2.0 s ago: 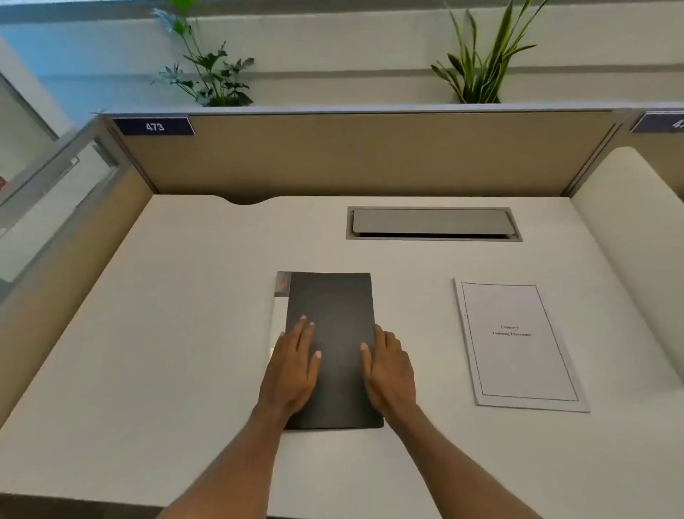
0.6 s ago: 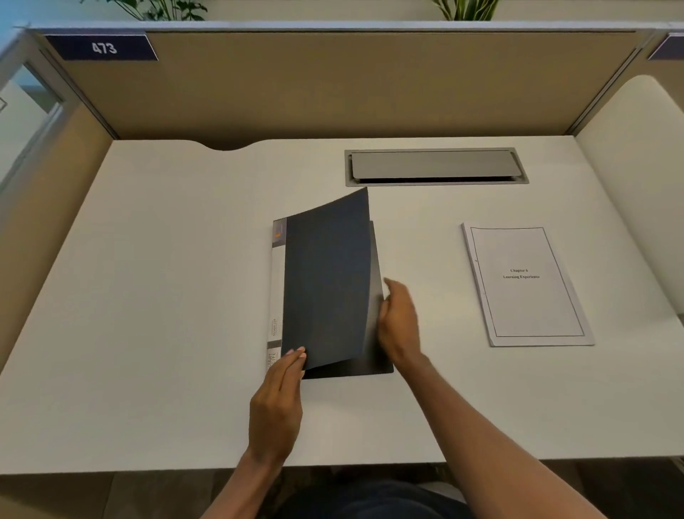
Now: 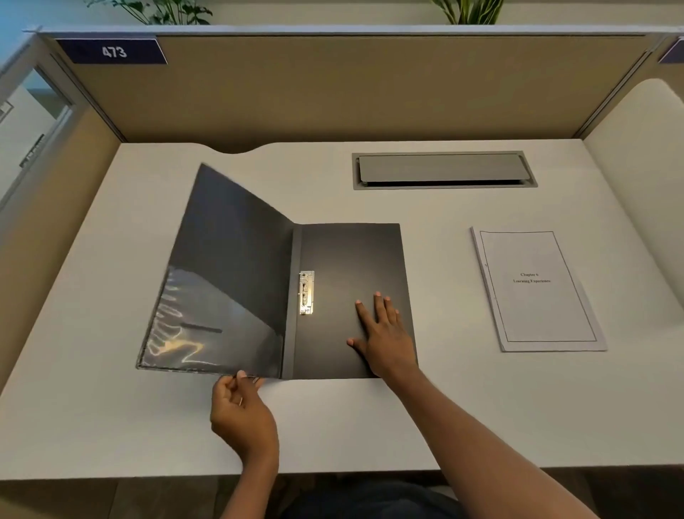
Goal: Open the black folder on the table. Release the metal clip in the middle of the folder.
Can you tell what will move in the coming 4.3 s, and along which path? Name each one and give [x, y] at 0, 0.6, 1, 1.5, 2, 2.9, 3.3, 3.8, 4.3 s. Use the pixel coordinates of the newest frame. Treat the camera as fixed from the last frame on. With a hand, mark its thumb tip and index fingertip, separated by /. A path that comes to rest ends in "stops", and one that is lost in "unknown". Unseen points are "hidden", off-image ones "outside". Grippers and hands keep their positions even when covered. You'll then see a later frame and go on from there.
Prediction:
left hand: [242, 375]/[245, 377] [272, 360]/[251, 335] [327, 319]/[293, 274] [324, 318]/[293, 277] [321, 317]/[293, 276] [329, 321]/[294, 277] [335, 327]/[292, 276] [335, 326]/[292, 275] [330, 315]/[299, 280]
right hand: [350, 335]/[362, 297] [362, 334]/[374, 296] [328, 300]/[346, 278] [314, 304]/[341, 280] [310, 305]/[339, 287] [315, 290]/[317, 281] [314, 265]/[308, 262] [316, 256]/[313, 257] [320, 257]/[318, 248]

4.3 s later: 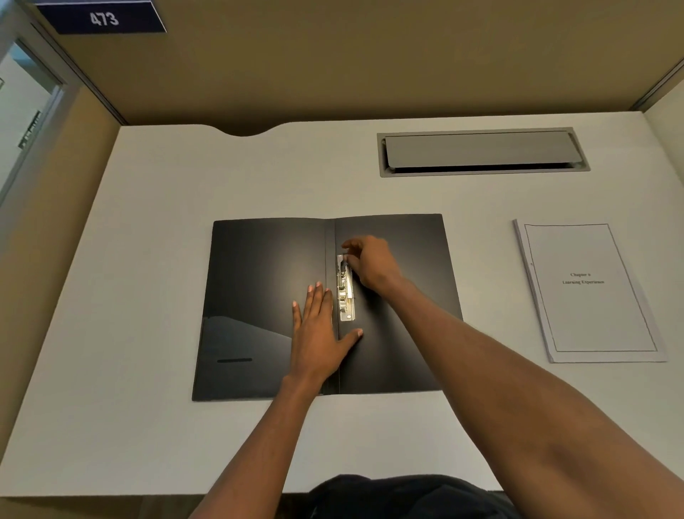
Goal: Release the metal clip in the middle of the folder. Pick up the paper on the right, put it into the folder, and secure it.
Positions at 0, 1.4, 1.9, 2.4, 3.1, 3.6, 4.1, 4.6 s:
white printed paper stack: [587, 288] [596, 290] [594, 293] [596, 292] [564, 286] [479, 288] [415, 291] [414, 289]
left hand: [362, 325]/[326, 284] [566, 307]/[525, 282] [574, 296]/[534, 291] [550, 294]/[561, 285] [514, 288]/[508, 280] [424, 289]/[425, 282] [334, 283]/[323, 271] [341, 289]/[331, 271]
right hand: [348, 258]/[345, 247] [635, 295]/[653, 287] [625, 303]/[649, 289] [630, 305]/[654, 290] [629, 280]/[616, 282] [529, 290]/[523, 296] [461, 291]/[456, 292] [458, 288]/[454, 287]

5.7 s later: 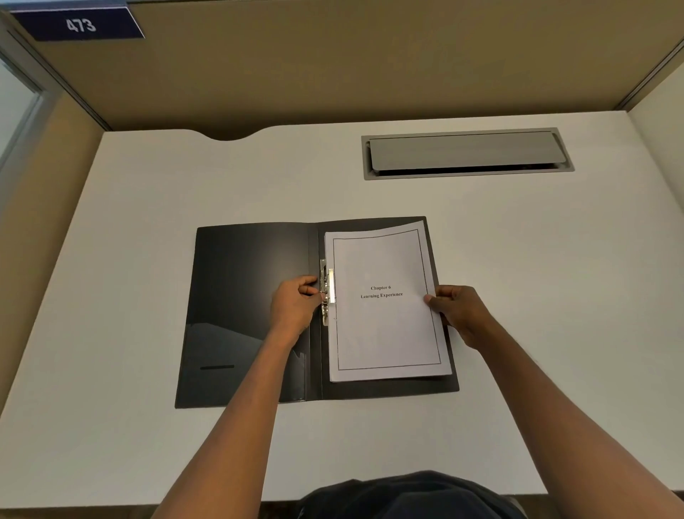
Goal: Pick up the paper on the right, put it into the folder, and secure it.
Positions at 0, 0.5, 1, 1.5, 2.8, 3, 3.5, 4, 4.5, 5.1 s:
left hand: [322, 294]/[315, 276] [316, 283]/[313, 271] [328, 227]/[331, 228] [325, 234]/[330, 234] [363, 233]/[376, 228] [366, 232]/[375, 225] [331, 235]/[329, 225] [326, 238]/[327, 229] stops
right hand: [425, 298]/[424, 304] [435, 294]/[434, 299] [430, 278]/[433, 273] [427, 284]/[430, 279] [395, 387]/[388, 380] [398, 389]/[390, 386] [434, 343]/[444, 321] [440, 342]/[439, 316] [434, 339]/[442, 312] [362, 322]/[360, 286]

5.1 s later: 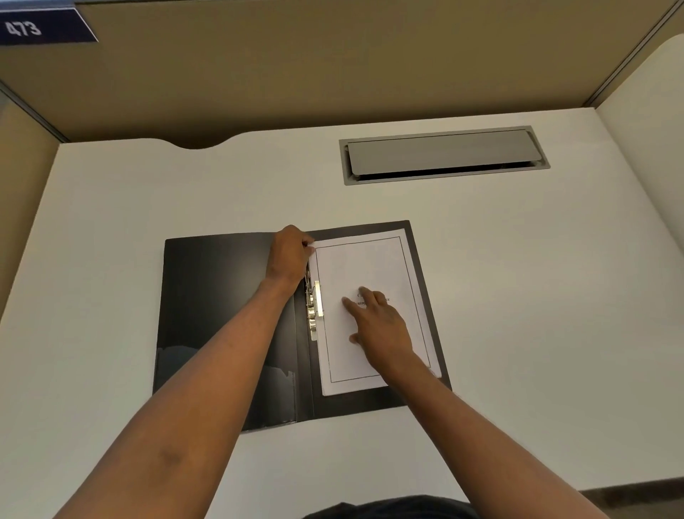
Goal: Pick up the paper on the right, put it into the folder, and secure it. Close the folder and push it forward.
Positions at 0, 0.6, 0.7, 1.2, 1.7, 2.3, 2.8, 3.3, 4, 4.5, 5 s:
left hand: [308, 248]/[309, 243] [305, 256]/[303, 264] [306, 262]/[305, 272] [313, 274]/[311, 278] [317, 283]/[314, 290] [315, 324]/[308, 330] [319, 331]/[308, 343] [318, 332]/[307, 344] [318, 333]/[310, 341] [268, 316]/[264, 311] [200, 309]/[172, 310]
right hand: [351, 334]/[347, 296] [352, 332]/[347, 295] [352, 333]/[347, 296] [353, 333]/[347, 295] [354, 333]/[347, 296] [354, 334]/[348, 296] [355, 334]/[347, 295] [356, 332]/[347, 295] [353, 336]/[348, 297] [388, 333]/[400, 303] [353, 370]/[358, 332]

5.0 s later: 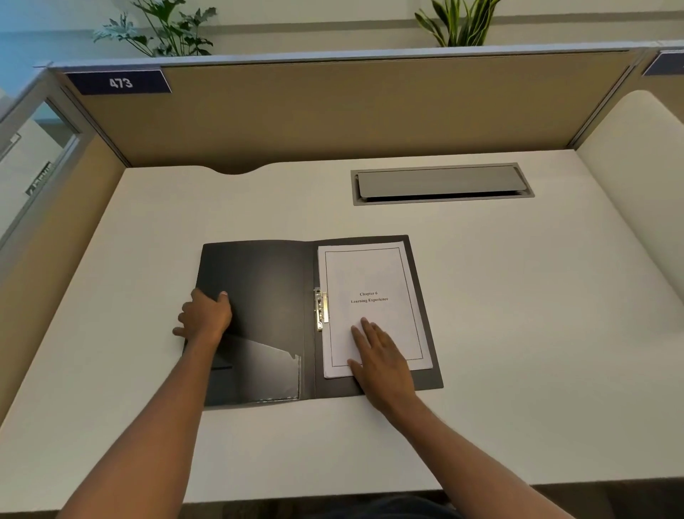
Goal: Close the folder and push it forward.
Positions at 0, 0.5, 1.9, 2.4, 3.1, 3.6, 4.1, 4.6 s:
black folder: [308, 318] [308, 316] [380, 313] [375, 315] [378, 311] [363, 308] [304, 260] [300, 222]
left hand: [224, 297]/[200, 298] [195, 254]/[194, 258] [344, 304]/[329, 277] [352, 311]/[335, 282] [341, 295]/[324, 276] [317, 292]/[301, 285] [262, 245]/[251, 242] [264, 205]/[254, 208]
right hand: [352, 355]/[358, 322] [354, 359]/[358, 328] [410, 311]/[429, 286] [398, 325]/[408, 300] [404, 317]/[426, 292] [391, 303]/[409, 283] [330, 251]/[344, 235] [324, 214]/[339, 202]

